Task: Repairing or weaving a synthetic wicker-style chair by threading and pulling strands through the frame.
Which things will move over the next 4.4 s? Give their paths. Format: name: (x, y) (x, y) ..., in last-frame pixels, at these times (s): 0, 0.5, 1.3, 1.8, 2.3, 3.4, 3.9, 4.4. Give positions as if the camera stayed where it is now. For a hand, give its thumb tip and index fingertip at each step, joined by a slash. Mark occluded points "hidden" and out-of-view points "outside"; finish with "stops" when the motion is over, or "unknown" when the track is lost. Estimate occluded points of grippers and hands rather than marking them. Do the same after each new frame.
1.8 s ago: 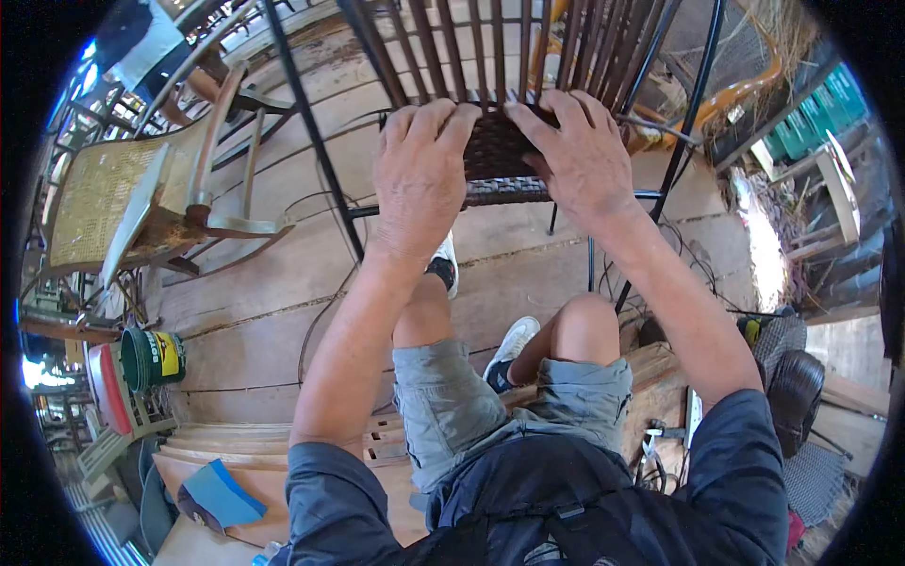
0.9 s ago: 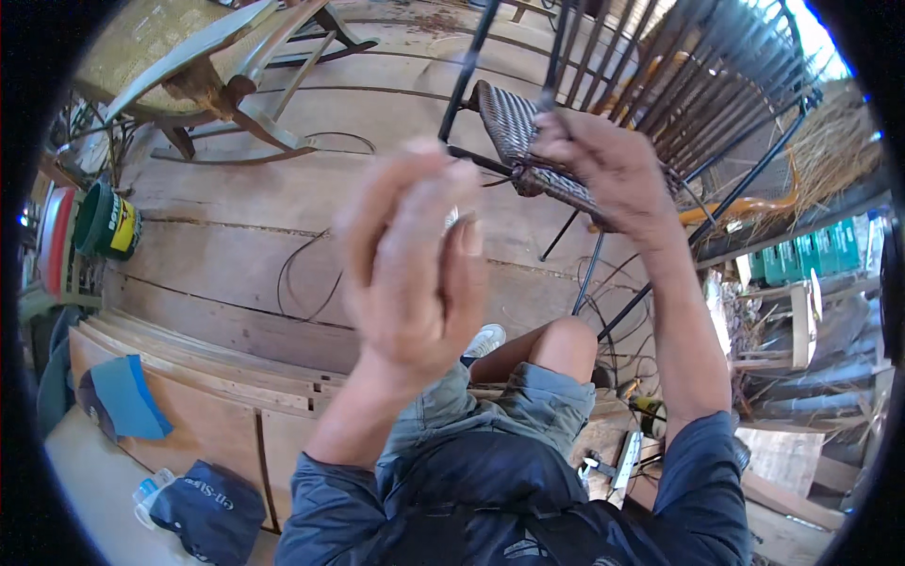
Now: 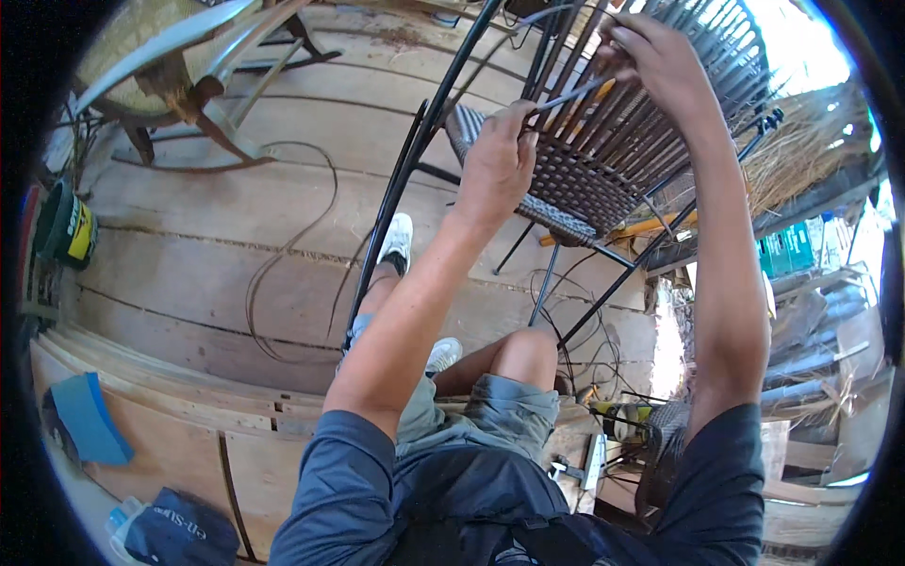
dark brown wicker chair with black metal frame: (594, 156) (591, 157) (584, 159) (579, 156) (580, 152) (568, 150) (565, 145) (572, 148)
long brown synthetic wicker strands: (566, 96) (582, 54) (597, 68) (625, 95) (648, 143) (680, 138) (692, 131) (694, 153)
left hand: (531, 140)/(527, 107) (543, 151)/(530, 94) (553, 148)/(562, 108) (569, 156)/(583, 116) (589, 165)/(597, 130) (628, 191)/(643, 159) (634, 180)/(651, 152) (638, 195)/(647, 175)
right hand: (618, 22)/(604, 16) outside (612, 24)/(609, 28) (635, 78)/(631, 65) (670, 115)/(662, 101) (693, 141)/(692, 127) (698, 114)/(699, 110) (687, 141)/(686, 135)

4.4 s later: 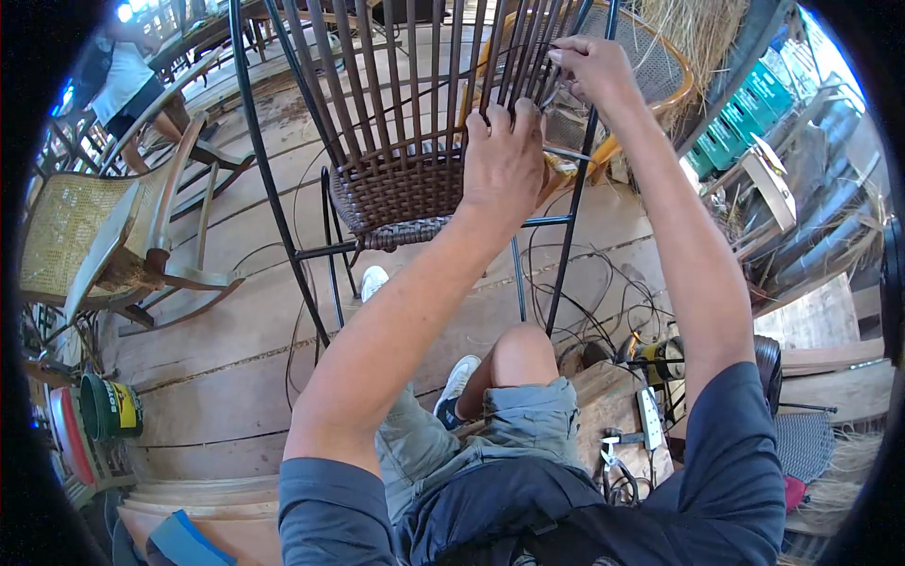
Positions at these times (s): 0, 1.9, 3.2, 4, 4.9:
long brown synthetic wicker strands: (530, 74) (585, 129) (532, 136) (554, 150) (552, 151)
left hand: (524, 151)/(524, 123) (688, 160)/(692, 179) (350, 171)/(361, 177) (355, 177)/(363, 183) (361, 171)/(375, 187)
right hand: (550, 56)/(551, 50) (766, 302)/(764, 299) (557, 158)/(567, 165) (598, 129)/(594, 121) (539, 149)/(558, 159)

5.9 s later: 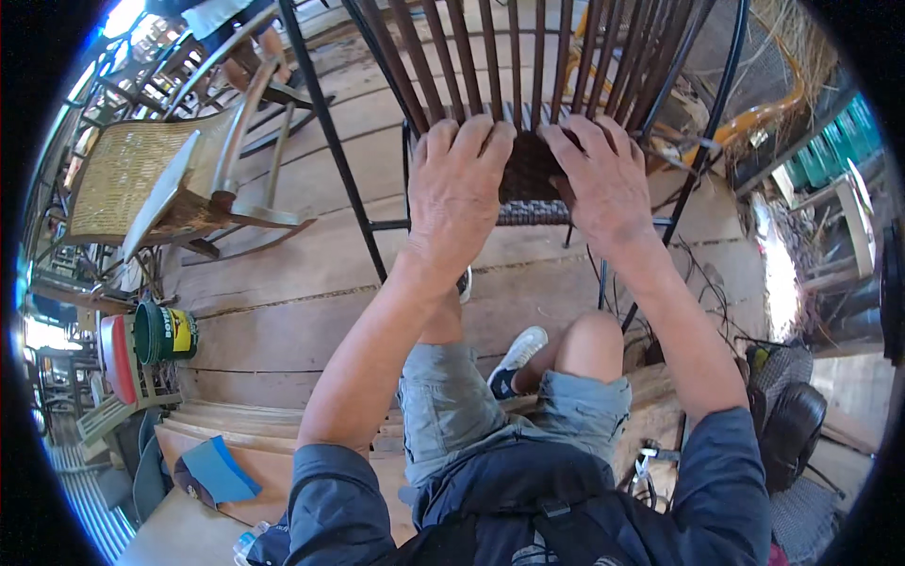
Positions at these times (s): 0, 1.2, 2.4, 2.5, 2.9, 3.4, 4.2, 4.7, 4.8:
dark brown wicker chair with black metal frame: (526, 130) (526, 140) (542, 136) (536, 132) (563, 133) (558, 134) (568, 111) (506, 213) (507, 222)
long brown synthetic wicker strands: (679, 149) (679, 149) (682, 174) (677, 170) (624, 454) stops
left hand: (486, 164)/(507, 129) (453, 136)/(464, 136) (601, 161)/(611, 142) (623, 150)/(605, 131) (638, 130)/(590, 111) (623, 123)/(584, 105) (534, 29)/(494, 5) outside/(244, 9) (166, 9)/(224, 28)
right hand: (585, 172)/(555, 130) (612, 151)/(611, 134) (616, 154)/(623, 154) (615, 151)/(617, 147) (644, 195)/(649, 168) (611, 200)/(618, 172) (668, 153)/(659, 138) (753, 105)/(734, 95) (761, 106)/(745, 94)

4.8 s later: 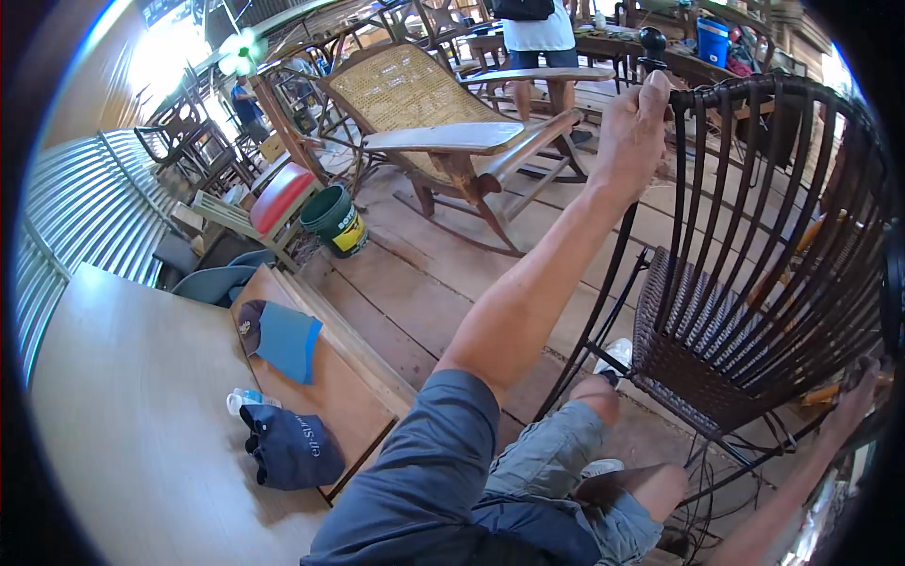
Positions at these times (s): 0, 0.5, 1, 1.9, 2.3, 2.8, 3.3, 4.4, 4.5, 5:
dark brown wicker chair with black metal frame: (714, 347) (749, 350) (709, 318) (648, 309) (596, 283) (616, 321) (679, 409) (576, 393) (579, 389) (583, 383)
left hand: (657, 78)/(664, 120) (751, 231)/(736, 242) (619, 79)/(636, 98) (543, 101)/(545, 108) (518, 96)/(530, 114) (370, 201)/(400, 213) (508, 540)/(553, 504) (423, 433)/(431, 420) (428, 437)/(436, 426) (475, 419)/(470, 405)
right hand: (869, 360)/(866, 350) (850, 346)/(863, 322) (827, 355)/(812, 348) (842, 382)/(844, 342) (850, 354)/(845, 332) (827, 354)/(825, 339) (817, 492)/(812, 478) (622, 531)/(621, 518) (630, 511)/(629, 502) (638, 415)/(638, 413)

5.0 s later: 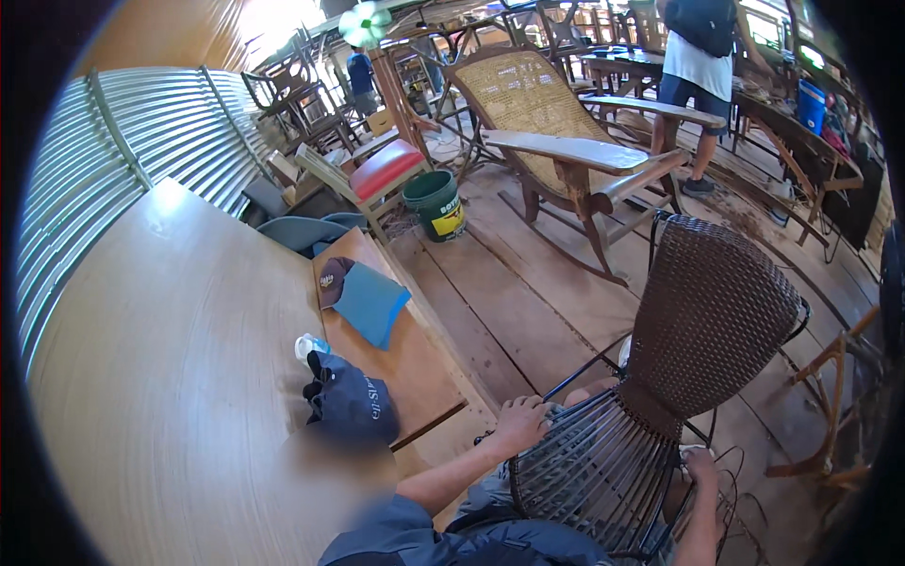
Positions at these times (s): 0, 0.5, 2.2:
long brown synthetic wicker strands: (728, 467) hidden (529, 130)
left hand: (547, 420)/(545, 406) (547, 418)/(543, 409) (481, 120)/(486, 130)
right hand: (686, 457)/(686, 455) (684, 456)/(685, 451) (685, 411)/(692, 393)

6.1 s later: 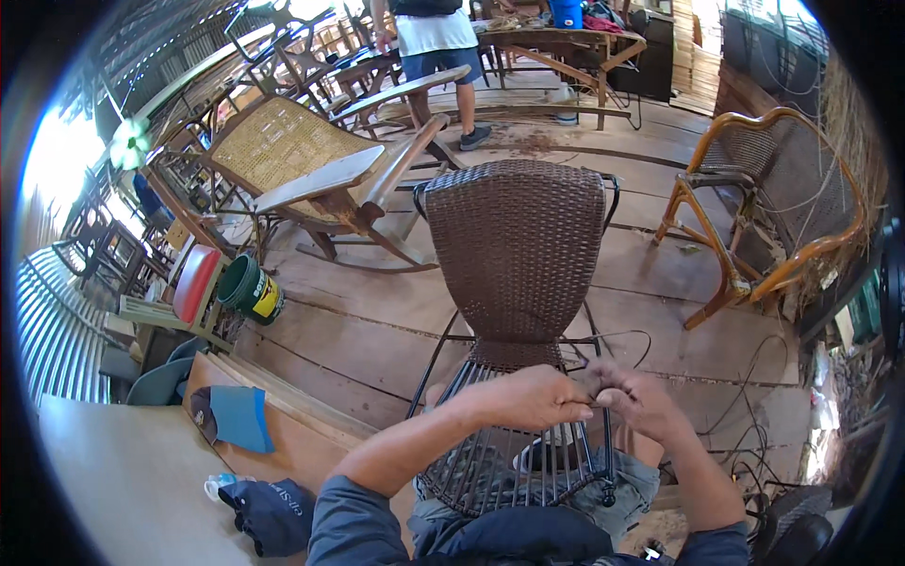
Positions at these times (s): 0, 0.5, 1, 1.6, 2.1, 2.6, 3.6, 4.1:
long brown synthetic wicker strands: (594, 389) (578, 374) (580, 381) (585, 354) (580, 343) (586, 340) (593, 357) (587, 346)
left hand: (583, 412)/(573, 406) (562, 393)/(547, 386) (560, 406)/(548, 407) (552, 380)/(537, 376) (477, 277)/(484, 269) (421, 312)/(426, 304) (575, 358)/(575, 352) (532, 355)/(536, 341)
right hand: (600, 391)/(596, 376) (598, 377)/(590, 368) (601, 400)/(598, 391) (626, 367)/(623, 341) (728, 351)/(721, 342) (747, 398)/(745, 389) (611, 429)/(622, 411) (618, 406)/(624, 394)

